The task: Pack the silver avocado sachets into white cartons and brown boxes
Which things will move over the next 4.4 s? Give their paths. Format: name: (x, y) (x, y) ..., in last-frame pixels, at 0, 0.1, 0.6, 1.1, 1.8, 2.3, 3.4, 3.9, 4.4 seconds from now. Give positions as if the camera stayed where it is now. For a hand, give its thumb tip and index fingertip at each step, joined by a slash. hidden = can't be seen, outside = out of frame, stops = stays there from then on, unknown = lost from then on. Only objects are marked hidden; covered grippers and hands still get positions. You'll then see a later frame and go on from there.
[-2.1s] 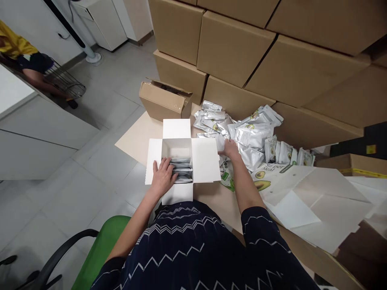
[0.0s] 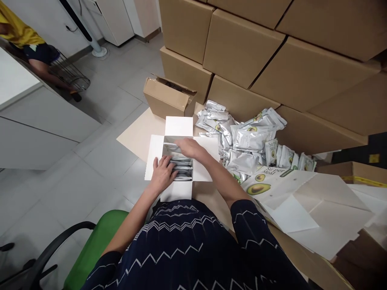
silver avocado sachet: (174, 147) (173, 152) (176, 156) hidden hidden hidden hidden hidden hidden
silver avocado sachet: hidden hidden hidden hidden (222, 151) (224, 153) (176, 145) (177, 151) (178, 155)
left hand: (176, 170)/(175, 166) (176, 170)/(175, 164) (176, 170)/(174, 155) stops

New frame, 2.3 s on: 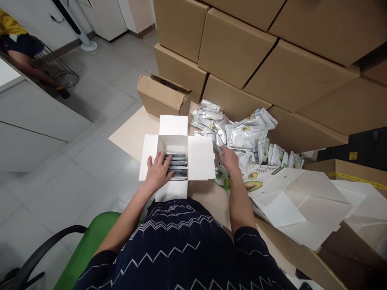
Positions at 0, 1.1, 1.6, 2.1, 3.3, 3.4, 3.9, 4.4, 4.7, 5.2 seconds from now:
silver avocado sachet: (218, 152) (170, 145) (172, 150) (173, 154) hidden hidden hidden hidden hidden hidden
silver avocado sachet: hidden hidden hidden hidden (212, 137) (216, 134) (203, 121) (173, 151) (173, 153) hidden
right hand: (219, 154)/(218, 151) (180, 145)/(174, 145) (165, 143)/(169, 148) (164, 155)/(167, 157) (209, 139)/(212, 139) (212, 138)/(214, 137) (213, 130)/(210, 121) (175, 152)/(173, 151) (172, 152)/(171, 155) (167, 152)/(168, 155)

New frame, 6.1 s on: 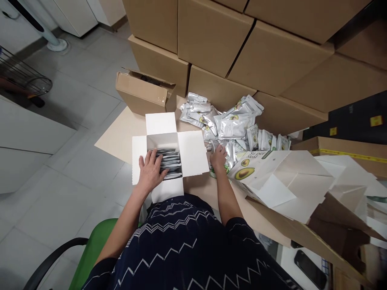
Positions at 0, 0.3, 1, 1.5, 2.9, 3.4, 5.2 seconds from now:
silver avocado sachet: (216, 149) (219, 144) (185, 111) (162, 145) hidden hidden hidden
silver avocado sachet: hidden hidden hidden (234, 127) (234, 127) (226, 133) (164, 150)
right hand: (213, 154)/(219, 146) (220, 146)/(220, 141) (188, 124)/(185, 113) (163, 144)/(163, 145) (217, 134)/(232, 125) (221, 139)/(225, 129) (158, 146)/(154, 145)

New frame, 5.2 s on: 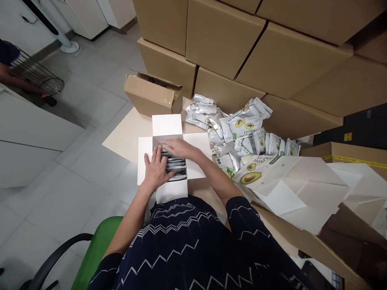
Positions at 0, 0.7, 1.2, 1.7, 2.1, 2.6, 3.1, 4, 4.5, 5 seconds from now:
white carton: (169, 160) (169, 158) (169, 158) (169, 158) (170, 158) (169, 159) (169, 160) (167, 150) stops
bunch of slim silver sachets: hidden hidden (229, 147) (229, 137) (201, 121) (169, 144) (168, 145) (185, 144) (187, 148) hidden
left hand: (174, 169)/(168, 160) (174, 170)/(168, 160) (174, 170)/(168, 161) (174, 170)/(169, 161) (174, 170)/(168, 161) (175, 171)/(169, 161) (174, 170)/(169, 160) (151, 175)/(155, 168) (137, 170)/(135, 171) (148, 152)/(149, 147)
right hand: (164, 147)/(160, 146) (213, 155)/(219, 145) (238, 148)/(235, 147) (248, 138)/(237, 137) (209, 120)/(206, 112) (169, 144)/(166, 144) (167, 138)/(164, 137) (196, 145)/(199, 149) (206, 148)/(205, 144) (188, 142)/(191, 136)

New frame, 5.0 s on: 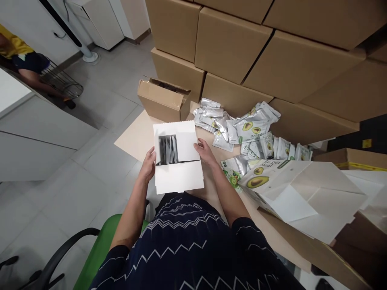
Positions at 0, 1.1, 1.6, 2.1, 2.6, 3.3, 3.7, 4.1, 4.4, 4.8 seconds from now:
white carton: (177, 151) (177, 151) (178, 156) (178, 155) (176, 150) (172, 146) (154, 122) (158, 114) (158, 114) (154, 110)
left hand: (157, 152)/(157, 147) (168, 143)/(159, 132) (157, 148)/(162, 143) (159, 171)/(161, 148) (164, 151)/(154, 139) (165, 160)/(156, 142) unknown
right hand: (194, 144)/(197, 139) (185, 139)/(190, 127) (197, 144)/(190, 137) (198, 167)/(193, 146) (193, 151)/(196, 134) (184, 160)/(188, 136) (158, 135)/(170, 119) (161, 127)/(172, 115) (172, 147)/(176, 135) (258, 199)/(251, 202)

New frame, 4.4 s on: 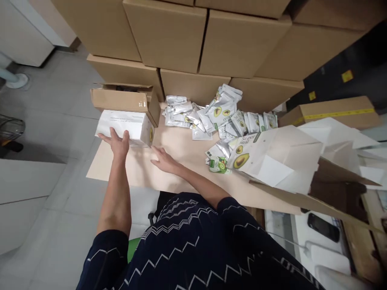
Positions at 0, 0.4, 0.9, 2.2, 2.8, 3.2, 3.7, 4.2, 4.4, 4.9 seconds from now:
white carton: (275, 159) (275, 159) (277, 158) (161, 160) (166, 160) (163, 158) (169, 161) (172, 161) (171, 162) (174, 164)
green and silver spouted pouch: (217, 162) (217, 162) (217, 162) (217, 162) (217, 162) (217, 162) (220, 159) (224, 165) (228, 153) (176, 168)
left hand: (129, 131)/(111, 128) (178, 160)/(180, 152) (217, 183)/(221, 181) (175, 181)/(175, 177) (177, 185)/(176, 181) (177, 181)/(177, 177) (178, 185)/(179, 182) (181, 187)/(181, 182) stops
right hand: (152, 160)/(152, 146) (245, 179)/(241, 184) (269, 168)/(269, 163) (188, 202)/(185, 196) (179, 167)/(179, 150) (181, 163)/(176, 154) (214, 163)/(214, 158) (215, 166)/(213, 160) (232, 161)/(231, 155) (180, 170)/(177, 168)

